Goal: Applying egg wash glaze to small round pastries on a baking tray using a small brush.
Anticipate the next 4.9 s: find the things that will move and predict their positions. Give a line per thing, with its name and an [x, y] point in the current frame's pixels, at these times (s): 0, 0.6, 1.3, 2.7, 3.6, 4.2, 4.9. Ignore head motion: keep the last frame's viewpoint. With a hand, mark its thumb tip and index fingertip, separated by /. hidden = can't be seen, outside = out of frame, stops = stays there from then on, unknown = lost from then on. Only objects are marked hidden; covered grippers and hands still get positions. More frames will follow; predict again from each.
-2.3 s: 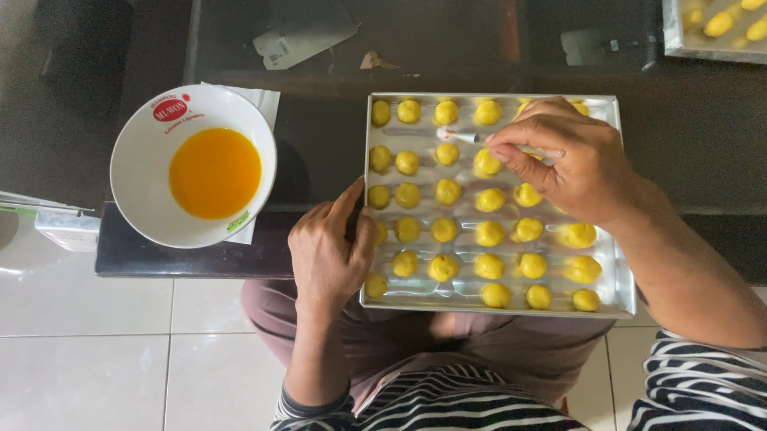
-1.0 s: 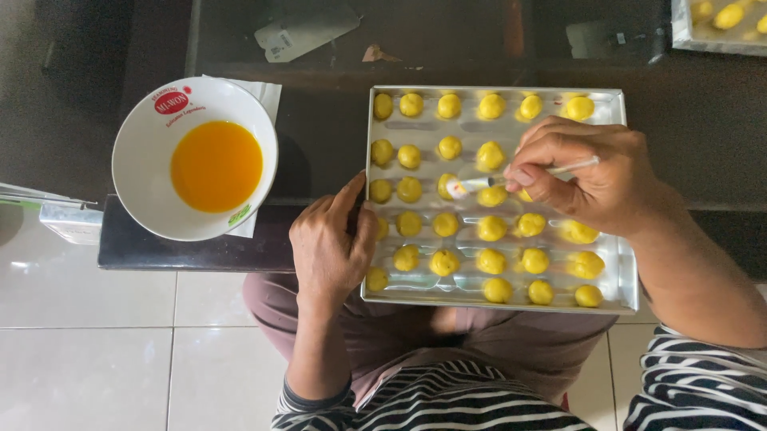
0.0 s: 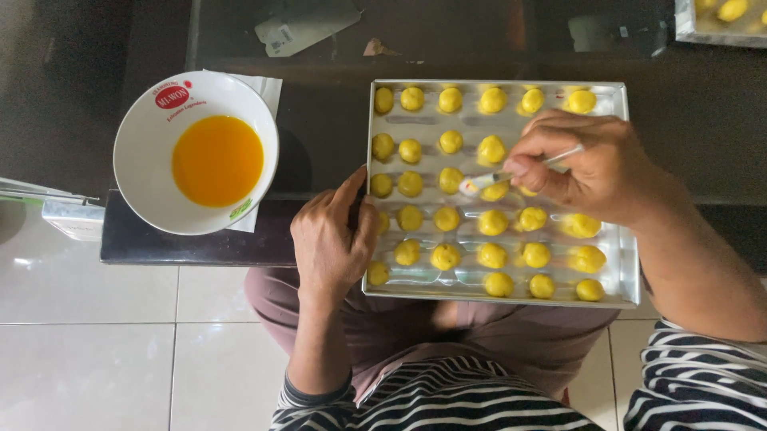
small white-handled brush: [523, 169] [526, 163] [512, 196] [510, 234] [463, 247] [482, 236] [489, 202]
right hand: [510, 172]/[520, 168] [514, 167]/[523, 165] [503, 207]/[510, 200] [513, 253]/[510, 244] [473, 273]/[459, 255] [484, 258]/[475, 243] [487, 214]/[482, 207]

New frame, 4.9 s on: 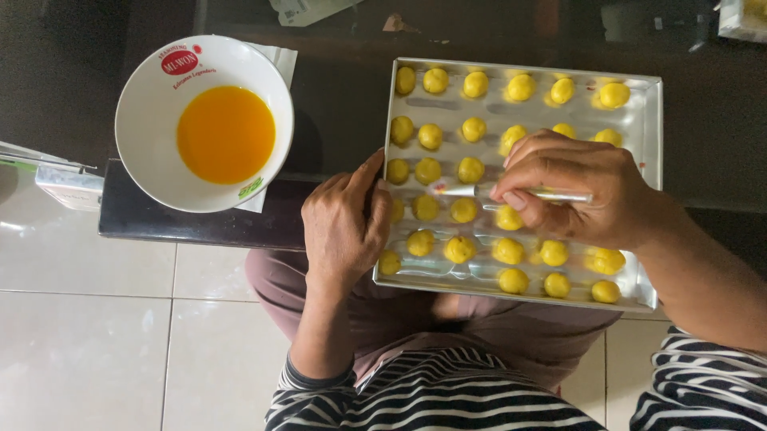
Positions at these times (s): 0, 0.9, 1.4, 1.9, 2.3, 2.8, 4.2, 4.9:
small white-handled brush: [511, 193] [478, 181] [508, 171] [487, 135] [497, 138] [498, 118] [461, 94] [466, 80]
right hand: [507, 205]/[502, 198] [485, 204]/[472, 187] [508, 191]/[504, 174] [495, 155]/[484, 134] [503, 160]/[496, 138] [495, 129]/[492, 115] [463, 97]/[457, 97] [466, 85]/[460, 85]

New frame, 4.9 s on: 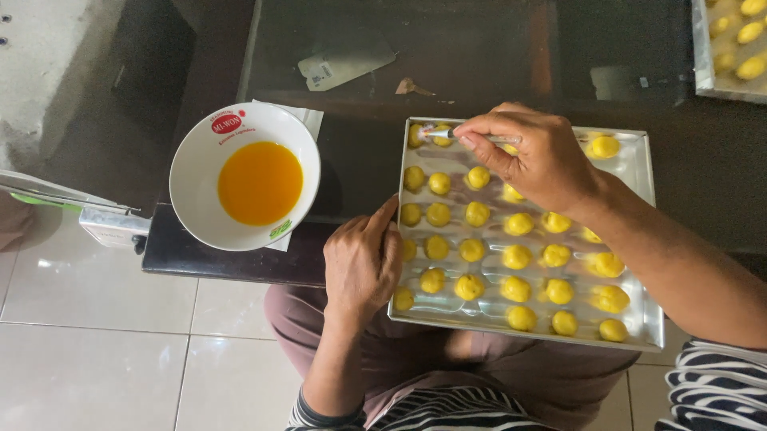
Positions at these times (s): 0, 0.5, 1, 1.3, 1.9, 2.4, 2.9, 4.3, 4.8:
small white-handled brush: [470, 135] [459, 184] [476, 167] [463, 179] [467, 207] [470, 213] [465, 242] [478, 272] [481, 268]
right hand: [470, 140]/[465, 139] [459, 190]/[451, 191] [476, 169]/[472, 169] [464, 184]/[458, 183] [465, 208]/[462, 211] [469, 218]/[462, 218] [473, 265]/[454, 251] [479, 290]/[474, 275] [473, 281]/[481, 279]

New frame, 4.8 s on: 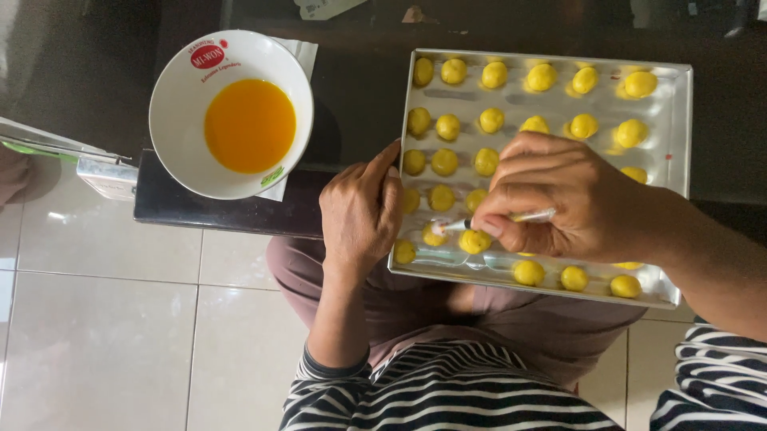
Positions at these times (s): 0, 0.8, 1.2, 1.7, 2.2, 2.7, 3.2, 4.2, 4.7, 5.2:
small white-handled brush: [493, 221] [503, 193] [508, 149] [489, 164] [514, 162] [502, 146] [524, 120] [532, 131] [531, 65] [519, 64]
left hand: [390, 176]/[393, 147] [392, 180]/[396, 147] [393, 186]/[396, 150] [392, 187]/[394, 149] [396, 189]/[397, 150] stops
right hand: [484, 236]/[493, 233] [492, 199]/[496, 197] [495, 157]/[502, 151] [481, 177]/[482, 170] [501, 166]/[512, 167] [496, 159]/[494, 155] [511, 126]/[520, 122] [532, 135]/[521, 144] [533, 72]/[518, 69] [520, 75]/[509, 63]

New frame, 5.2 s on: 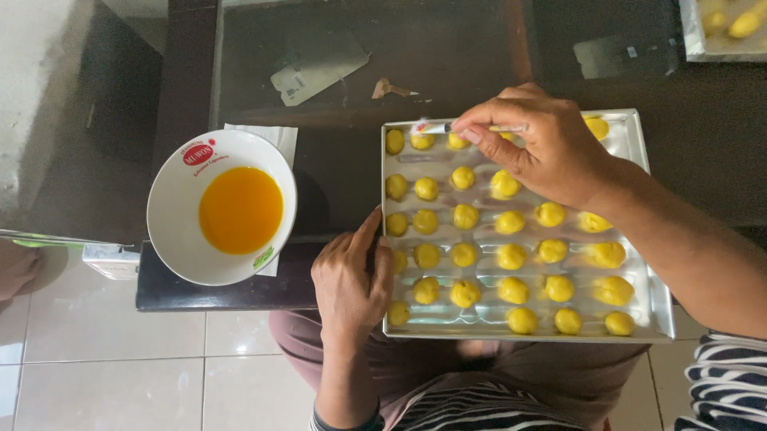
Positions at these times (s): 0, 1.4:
small white-handled brush: [470, 128] [501, 128]
right hand: [472, 137]/[461, 127] [495, 134]/[496, 130]

